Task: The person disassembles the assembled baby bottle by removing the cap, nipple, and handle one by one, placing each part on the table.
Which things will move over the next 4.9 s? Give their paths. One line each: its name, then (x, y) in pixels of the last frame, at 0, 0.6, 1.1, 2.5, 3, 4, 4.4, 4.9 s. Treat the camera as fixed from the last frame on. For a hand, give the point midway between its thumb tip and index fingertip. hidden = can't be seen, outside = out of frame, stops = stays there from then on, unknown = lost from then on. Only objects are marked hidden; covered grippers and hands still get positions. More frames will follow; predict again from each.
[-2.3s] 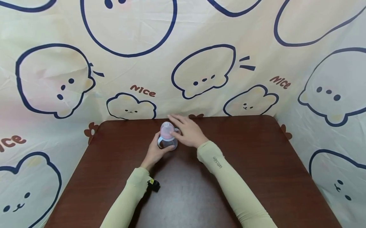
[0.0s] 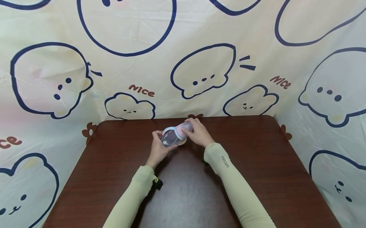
left hand: (166, 139) (171, 138) (172, 138) stops
right hand: (180, 126) (181, 126) (179, 128) (178, 130) (179, 130) stops

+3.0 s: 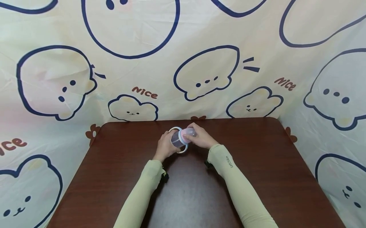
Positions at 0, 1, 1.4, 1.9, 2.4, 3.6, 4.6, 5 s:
clear dome bottle cap: (190, 133) (190, 133) (191, 133) (192, 133) (193, 133) (203, 132) (217, 127) (223, 126)
right hand: (182, 132) (181, 133) (180, 134) (181, 135) (182, 135) (193, 132) (207, 128) (213, 126)

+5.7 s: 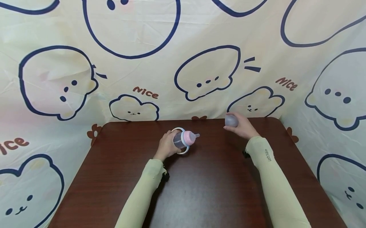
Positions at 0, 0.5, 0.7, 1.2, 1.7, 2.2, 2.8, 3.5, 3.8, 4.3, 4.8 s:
right hand: (222, 121) (225, 118) (227, 118) (227, 116) (228, 117) (229, 118) (230, 120) (229, 122) (229, 123) (229, 123) (227, 117)

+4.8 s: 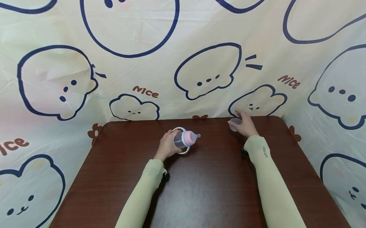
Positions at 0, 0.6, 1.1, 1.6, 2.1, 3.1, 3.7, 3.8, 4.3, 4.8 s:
right hand: (229, 116) (207, 117) (188, 129) (181, 136) (182, 137) (182, 139) (183, 137) stops

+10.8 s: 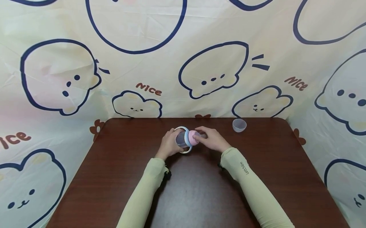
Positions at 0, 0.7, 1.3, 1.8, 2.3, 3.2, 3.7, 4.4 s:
nipple with pink collar: (194, 137) (194, 137) (193, 137) (194, 137) (194, 137) (198, 135) (201, 134) (205, 129)
right hand: (190, 133) (190, 135) (188, 136) (188, 135) (188, 137) (191, 136) (195, 134) (199, 129)

